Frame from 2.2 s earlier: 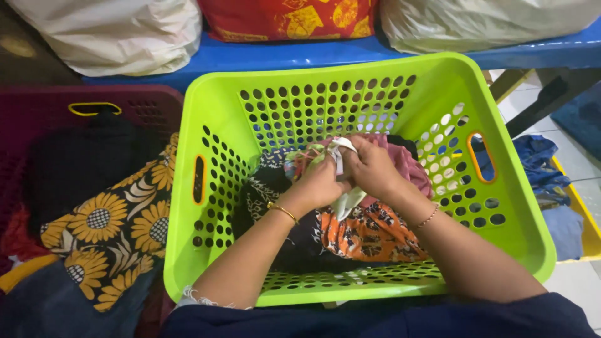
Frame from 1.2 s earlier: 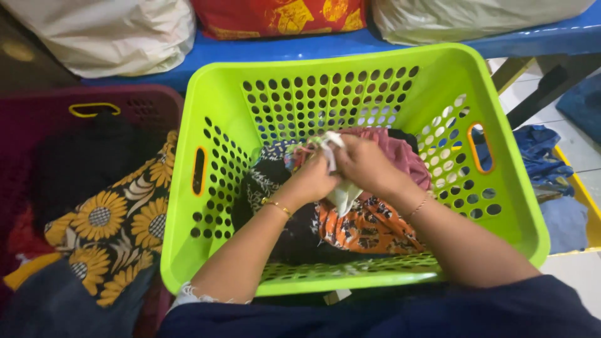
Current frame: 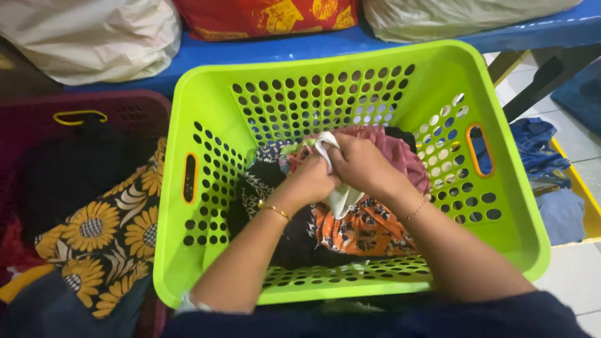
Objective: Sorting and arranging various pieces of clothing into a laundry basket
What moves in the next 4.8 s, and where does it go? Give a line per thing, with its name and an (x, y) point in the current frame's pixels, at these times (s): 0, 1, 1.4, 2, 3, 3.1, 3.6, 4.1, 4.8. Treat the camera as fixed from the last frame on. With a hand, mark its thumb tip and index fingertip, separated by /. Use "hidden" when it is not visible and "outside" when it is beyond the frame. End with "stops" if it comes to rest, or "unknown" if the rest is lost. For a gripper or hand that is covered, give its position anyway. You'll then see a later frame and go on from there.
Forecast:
green and pink cartoon-print garment: (332, 169) (325, 148) (344, 137) (342, 163) (339, 164) (339, 165) (317, 152) (331, 169) (331, 178)
left hand: (339, 186)/(335, 174) (321, 136)/(327, 119) (350, 158)/(321, 126) (339, 180)/(327, 147) (329, 164)/(331, 150) (333, 162)/(336, 148) (291, 117)/(299, 111) (299, 117)/(297, 120) (279, 113)/(288, 116)
right hand: (323, 154)/(328, 160) (317, 171)/(321, 153) (340, 125)/(335, 108) (342, 128)/(343, 119) (344, 125)/(341, 125) (344, 124)/(341, 124) (315, 177)/(328, 158) (363, 114)/(356, 122) (376, 107)/(359, 115)

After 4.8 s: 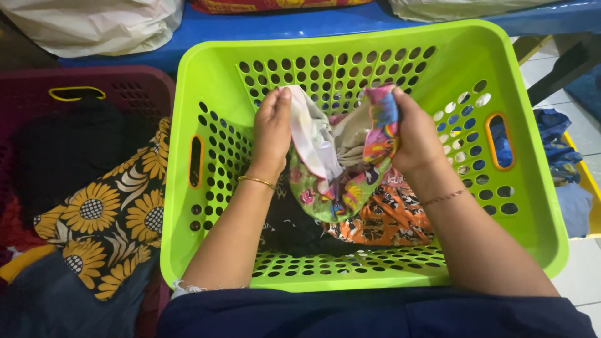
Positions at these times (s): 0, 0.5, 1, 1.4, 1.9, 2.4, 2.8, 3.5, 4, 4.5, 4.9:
green and pink cartoon-print garment: (340, 164) (330, 166) (355, 146) (328, 132) (360, 138) (319, 168) (329, 154) (325, 145) (323, 143) (344, 138) (327, 134)
left hand: (288, 93)/(296, 96) (294, 93)/(305, 95) (331, 168)/(327, 167) (291, 88)/(309, 96) (360, 183)/(342, 148) (320, 104)/(312, 105) (334, 122)/(299, 101) (313, 108)/(305, 95) (303, 105)/(296, 87) (330, 130)/(326, 111) (311, 113)/(314, 114)
right hand: (393, 90)/(373, 98) (341, 169)/(337, 168) (386, 100)/(380, 90) (320, 160)/(327, 119) (369, 97)/(358, 104) (349, 100)/(333, 122) (345, 135)/(359, 115) (348, 135)/(352, 128) (336, 140)/(343, 140) (387, 97)/(370, 107) (334, 143)/(342, 121)

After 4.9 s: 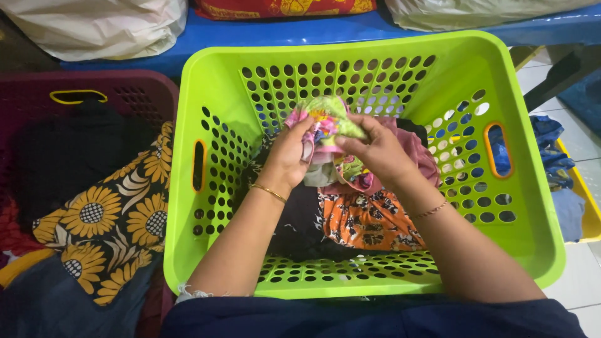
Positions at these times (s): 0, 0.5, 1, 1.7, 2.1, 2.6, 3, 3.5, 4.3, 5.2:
green and pink cartoon-print garment: (329, 139) (353, 154) (344, 157) (348, 163) (340, 164) (349, 158) (350, 144) (334, 149) (344, 154) (316, 134)
left hand: (313, 118)/(316, 119) (354, 138)/(321, 108) (322, 119)/(329, 118) (355, 152)/(348, 138) (338, 120)/(348, 122) (326, 171)/(330, 145) (319, 122)/(317, 121) (301, 115)/(298, 94) (340, 141)/(318, 102) (273, 94)/(290, 106)
right hand: (336, 148)/(344, 126) (373, 112)/(367, 118) (348, 131)/(348, 132) (370, 112)/(353, 110) (362, 134)/(354, 108) (373, 106)/(368, 114) (407, 92)/(395, 101) (364, 117)/(361, 99) (365, 143)/(363, 98) (345, 161)/(351, 112)

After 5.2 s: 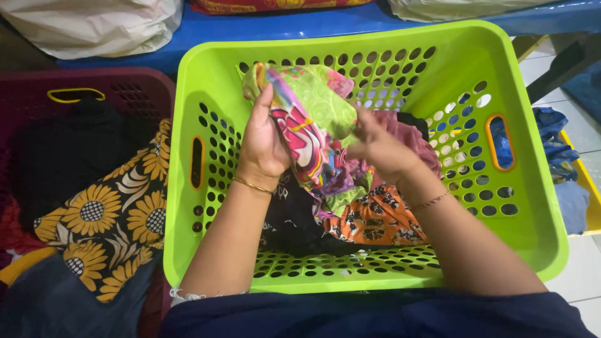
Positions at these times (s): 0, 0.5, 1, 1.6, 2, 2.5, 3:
green and pink cartoon-print garment: (315, 131) (331, 143) (361, 149) (339, 153) (340, 168) (344, 158) (351, 132)
left hand: (271, 92)/(288, 103) (262, 88)/(283, 93) (359, 163)/(357, 154) (329, 130)/(333, 105) (354, 154)/(367, 144) (357, 137)/(361, 124) (345, 79)/(326, 84)
right hand: (345, 158)/(350, 108) (351, 132)/(336, 127) (403, 93)/(388, 96) (361, 116)/(361, 121) (377, 103)/(344, 123) (354, 148)/(359, 133) (372, 99)/(373, 94)

